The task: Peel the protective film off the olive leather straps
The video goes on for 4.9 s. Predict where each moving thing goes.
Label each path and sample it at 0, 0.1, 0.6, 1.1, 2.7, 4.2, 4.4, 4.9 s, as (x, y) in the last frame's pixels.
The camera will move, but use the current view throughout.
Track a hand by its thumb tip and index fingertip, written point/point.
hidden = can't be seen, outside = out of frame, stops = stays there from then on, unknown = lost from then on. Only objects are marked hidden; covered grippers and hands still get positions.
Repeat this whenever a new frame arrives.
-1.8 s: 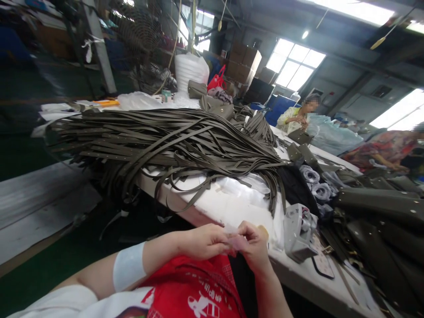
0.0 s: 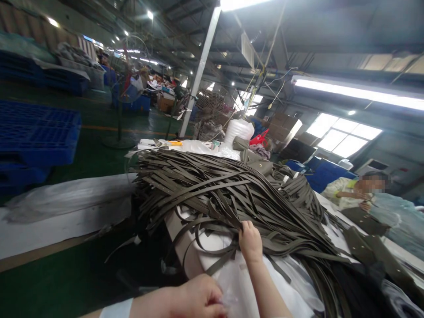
olive leather strap: (233, 226) (233, 226) (230, 229) (254, 278) (250, 268) (254, 311) (250, 301) (245, 287)
olive leather strap: hidden hidden hidden (263, 278) (267, 279) (286, 293) (275, 285) (265, 275)
clear plastic film sleeve: (229, 300) (229, 307) (227, 302) (235, 289) outside outside outside (219, 312)
left hand: outside outside outside (231, 317)/(224, 313) outside outside outside outside
right hand: (243, 230)/(239, 226) (241, 230)/(237, 225) (240, 234)/(237, 232) (266, 292)/(270, 287) (244, 296)/(237, 285) (270, 301)/(265, 309) (250, 299)/(249, 304) (245, 281)/(244, 286)

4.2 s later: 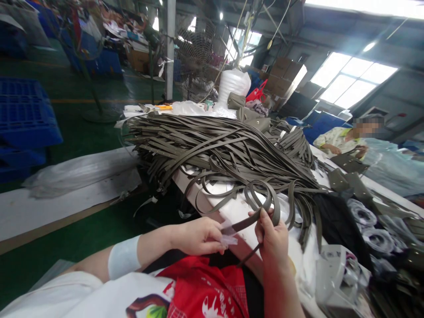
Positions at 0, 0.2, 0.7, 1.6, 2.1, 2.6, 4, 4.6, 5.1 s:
olive leather strap: (250, 217) (248, 213) (243, 207) (229, 183) (233, 183) (238, 185) (239, 190) (248, 198) (254, 202)
olive leather strap: (274, 205) (266, 202) (259, 198) (273, 205) (250, 207) (244, 203) (241, 191) (250, 199) (257, 204)
clear plastic film sleeve: (228, 231) (228, 229) (225, 222) (212, 206) (215, 210) (220, 212) (212, 211) (217, 211) (217, 213)
clear plastic film sleeve: (229, 241) (229, 236) (224, 229) (211, 214) (215, 219) (219, 220) hidden hidden hidden
left hand: (226, 250)/(224, 260) (225, 244)/(222, 253) (225, 232)/(220, 242) (215, 218)/(209, 222) (219, 227)/(212, 231) (222, 222)/(216, 231) (217, 204)/(211, 220) (219, 204)/(211, 221) (222, 207)/(213, 222)
right hand: (262, 210)/(258, 216) (248, 212)/(247, 216) (244, 202)/(243, 207) (319, 184)/(290, 195) (279, 185)/(260, 193) (263, 190)/(245, 191) unknown

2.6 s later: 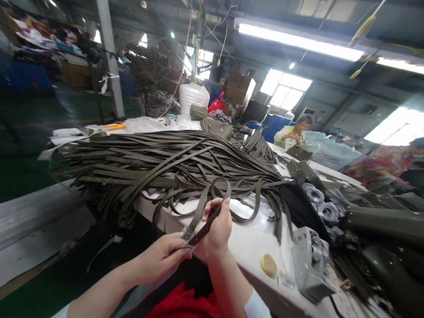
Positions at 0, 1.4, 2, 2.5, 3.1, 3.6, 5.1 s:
olive leather strap: (202, 201) (205, 206) (215, 212) (223, 214) (228, 211) (233, 211) (237, 235)
olive leather strap: (211, 219) (208, 206) (218, 213) (226, 215) (231, 212) (235, 212) (238, 235)
clear plastic film sleeve: (187, 237) (179, 240) (184, 238) (185, 239) (177, 255) (192, 250) (214, 252)
clear plastic film sleeve: (187, 247) hidden hidden hidden (178, 257) (192, 254) (214, 255)
left hand: (190, 249)/(185, 262) (181, 230)/(179, 249) (185, 228)/(179, 252) (189, 231)/(182, 251) (183, 237)/(184, 253) (192, 242)/(192, 266) (211, 245)/(204, 263)

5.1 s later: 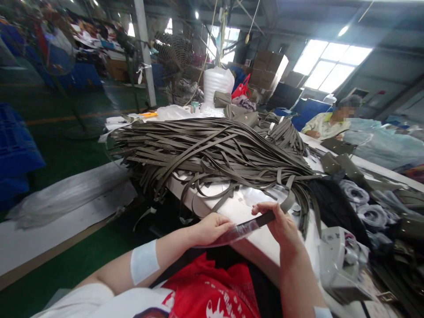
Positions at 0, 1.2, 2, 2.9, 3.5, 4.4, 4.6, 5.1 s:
olive leather strap: (262, 220) (247, 210) (261, 212) (354, 190) (317, 214) (286, 217) (284, 217) (280, 222)
olive leather strap: (264, 221) (249, 211) (264, 215) (347, 192) (300, 211) (264, 214) (263, 214) (263, 219)
clear plastic film sleeve: (238, 231) (215, 229) (239, 226) (273, 219) (306, 220) (286, 217) (284, 217) (280, 222)
clear plastic film sleeve: (238, 234) hidden hidden hidden hidden (264, 214) (263, 214) (263, 219)
left hand: (236, 225)/(228, 239) (220, 220)/(212, 236) (246, 217)/(237, 233) (356, 178)/(327, 200) outside/(377, 187) (388, 154)/(349, 185) (392, 152)/(353, 181) (391, 149)/(351, 182)
right hand: (276, 204)/(259, 206) (237, 204)/(223, 208) (251, 208)/(237, 209) (389, 158)/(338, 163) outside/(362, 151) outside/(411, 125) outside/(400, 127) (402, 153)/(355, 149)

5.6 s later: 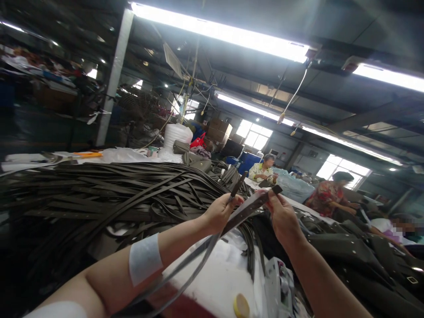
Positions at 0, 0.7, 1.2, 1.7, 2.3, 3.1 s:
olive leather strap: (229, 225) (214, 221) (218, 208) (203, 196) (189, 197) (189, 197)
olive leather strap: (199, 269) (166, 240) (134, 210) (149, 219) (168, 265) (237, 271)
clear plastic film sleeve: (229, 225) (214, 221) (241, 217) (203, 196) (189, 197) (189, 197)
clear plastic film sleeve: (199, 269) (166, 240) (134, 223) (148, 236) (168, 265) (237, 271)
left hand: (240, 196)/(242, 208) (186, 162)/(193, 168) (138, 136)/(146, 140) (191, 188)/(189, 198) (229, 212)/(229, 231) (248, 208)/(255, 234)
right hand: (269, 190)/(260, 191) (241, 274)/(229, 279) unknown

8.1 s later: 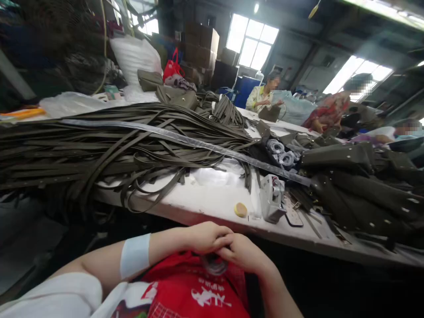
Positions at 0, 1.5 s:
olive leather strap: (214, 263) (224, 252)
clear plastic film sleeve: (214, 263) (224, 252)
left hand: (230, 236)/(234, 232) (229, 242)/(219, 252)
right hand: (218, 251)/(219, 253) (301, 203)/(298, 204)

